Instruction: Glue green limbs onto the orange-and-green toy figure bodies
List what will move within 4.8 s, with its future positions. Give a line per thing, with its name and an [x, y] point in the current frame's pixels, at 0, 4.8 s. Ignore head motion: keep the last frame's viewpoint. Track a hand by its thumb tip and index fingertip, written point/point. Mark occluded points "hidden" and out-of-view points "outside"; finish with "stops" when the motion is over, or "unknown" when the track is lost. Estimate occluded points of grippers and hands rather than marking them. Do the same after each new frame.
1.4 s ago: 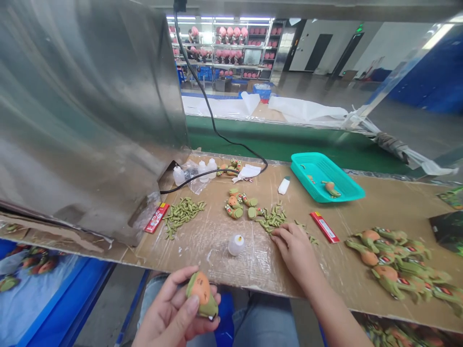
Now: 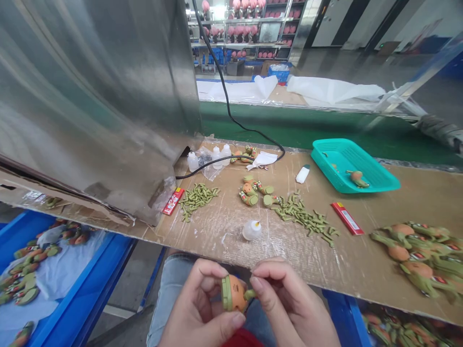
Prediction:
orange-and-green toy figure body: [234, 294] [213, 285]
small green toy limb: [250, 294] [229, 272]
left hand: [242, 314]/[226, 279] [208, 287]/[208, 263]

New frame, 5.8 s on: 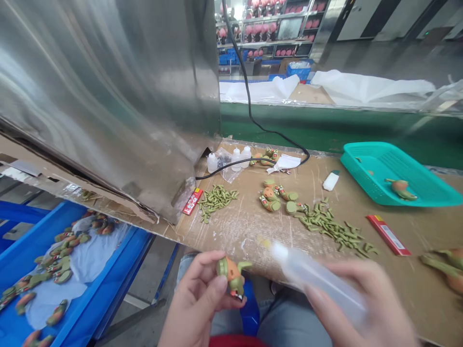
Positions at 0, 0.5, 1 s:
orange-and-green toy figure body: [231, 277] [206, 267] [197, 272]
clear glue bottle with yellow nozzle: [318, 282] [275, 226] [276, 224]
small green toy limb: [245, 264] [218, 253] [209, 258]
left hand: [229, 274]/[225, 256] [204, 262]/[201, 249] [195, 263]/[194, 252]
right hand: [292, 258]/[304, 251] [247, 226]/[244, 220] [228, 207]/[230, 207]

